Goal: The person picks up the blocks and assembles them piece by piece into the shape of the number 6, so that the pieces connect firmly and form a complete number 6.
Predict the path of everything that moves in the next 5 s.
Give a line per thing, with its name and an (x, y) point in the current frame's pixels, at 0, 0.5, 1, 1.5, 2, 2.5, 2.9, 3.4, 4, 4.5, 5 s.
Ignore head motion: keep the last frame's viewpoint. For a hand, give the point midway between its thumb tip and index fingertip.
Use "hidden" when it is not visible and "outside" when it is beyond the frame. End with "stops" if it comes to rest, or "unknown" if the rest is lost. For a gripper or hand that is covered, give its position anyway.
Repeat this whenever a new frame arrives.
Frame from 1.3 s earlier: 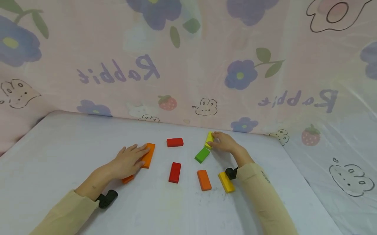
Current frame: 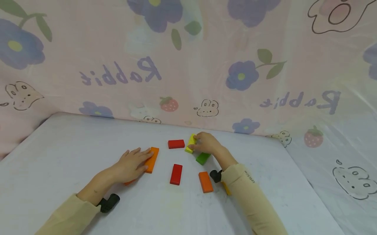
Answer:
long lemon-yellow block: (191, 144) (183, 146) (174, 145) (170, 143) (167, 141) stops
red block: (176, 144) (172, 143) (164, 140) (161, 137) (159, 135) stops
right hand: (193, 142) (186, 145) (177, 147) (173, 147) (170, 146) (170, 147) (171, 148) (173, 142) (172, 135) (163, 135) (161, 138)

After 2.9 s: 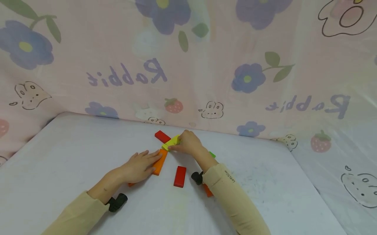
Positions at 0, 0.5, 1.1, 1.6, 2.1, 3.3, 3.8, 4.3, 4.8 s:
red block: (163, 137) (163, 137) (163, 137) (162, 137) (162, 137) (168, 141) (177, 151) (179, 158) (178, 162)
right hand: (175, 149) (177, 144) (177, 137) (167, 136) (166, 139) (173, 144) (181, 154) (183, 160) (183, 164)

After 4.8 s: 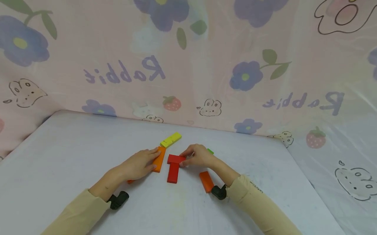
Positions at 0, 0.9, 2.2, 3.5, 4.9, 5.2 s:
red block: (177, 160) (172, 168) stops
red block: (173, 173) (174, 183) (173, 183) (181, 187) (196, 177) (195, 173)
right hand: (181, 162) (177, 169) (176, 182) (185, 192) (200, 180) (198, 176)

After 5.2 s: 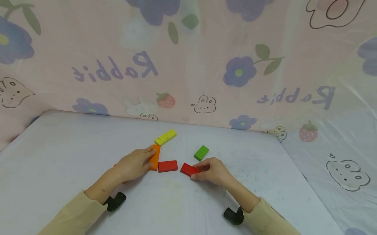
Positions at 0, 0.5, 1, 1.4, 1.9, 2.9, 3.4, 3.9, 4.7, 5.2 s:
green block: (201, 153) (201, 153) (201, 153) (201, 153) (201, 154) (201, 157) (201, 159) (200, 159) (195, 171) (194, 182)
right hand: (193, 174) (191, 172) (190, 173) (193, 165) (201, 154) (202, 158) (202, 161) (201, 161) (196, 172) (195, 185)

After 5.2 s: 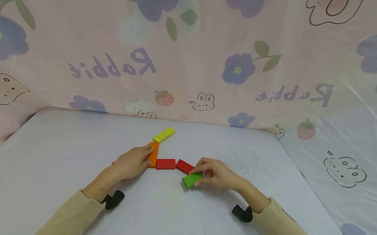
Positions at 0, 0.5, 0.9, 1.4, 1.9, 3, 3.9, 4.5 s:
green block: (193, 180) (194, 190) stops
right hand: (194, 182) (196, 192) (197, 186) (201, 187) (198, 185) (204, 173) (215, 168) (214, 173)

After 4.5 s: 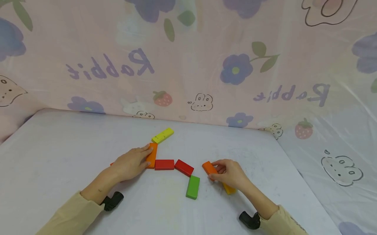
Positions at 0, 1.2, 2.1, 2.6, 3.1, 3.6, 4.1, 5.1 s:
short orange block: (210, 170) (194, 171) (176, 188) (175, 199) (177, 201) stops
right hand: (213, 173) (195, 173) (177, 191) (176, 201) (177, 204) (178, 204) (190, 190) (220, 175)

